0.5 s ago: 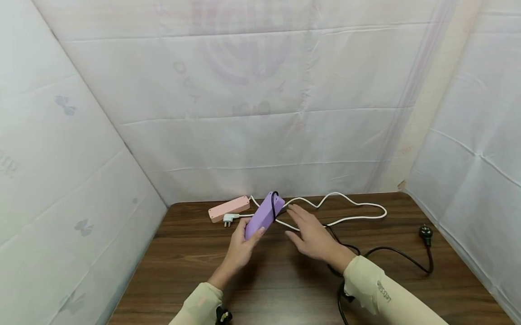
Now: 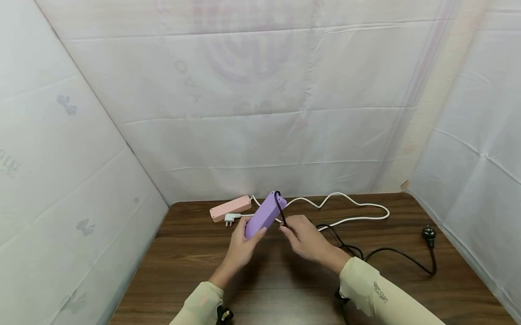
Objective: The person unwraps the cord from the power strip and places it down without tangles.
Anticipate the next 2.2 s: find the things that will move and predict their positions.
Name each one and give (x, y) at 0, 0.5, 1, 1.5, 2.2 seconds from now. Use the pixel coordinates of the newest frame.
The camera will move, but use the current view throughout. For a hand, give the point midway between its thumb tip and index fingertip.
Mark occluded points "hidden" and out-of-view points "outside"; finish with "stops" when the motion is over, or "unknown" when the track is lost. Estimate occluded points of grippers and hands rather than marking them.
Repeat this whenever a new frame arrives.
purple power strip with black cord: (265, 214) (255, 222) (250, 231) (242, 231) (237, 233)
left hand: (256, 225) (243, 230) (237, 238) (226, 238) (224, 239)
right hand: (277, 232) (294, 225) (300, 233) (309, 236) (319, 232)

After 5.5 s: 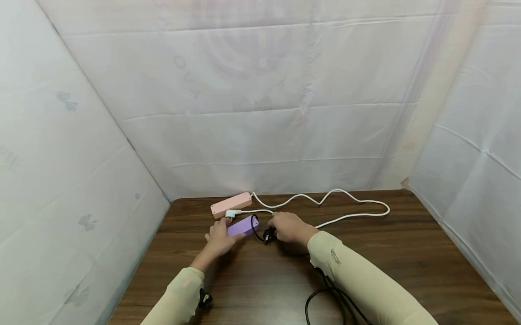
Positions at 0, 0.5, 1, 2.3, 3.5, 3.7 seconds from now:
purple power strip with black cord: (240, 227) (236, 231) (233, 233) (239, 229) (228, 228) (225, 226)
left hand: (230, 229) (246, 225) (270, 226) (233, 233) (224, 240) (220, 240)
right hand: (267, 231) (277, 221) (326, 257) (377, 236) (406, 231) (408, 231)

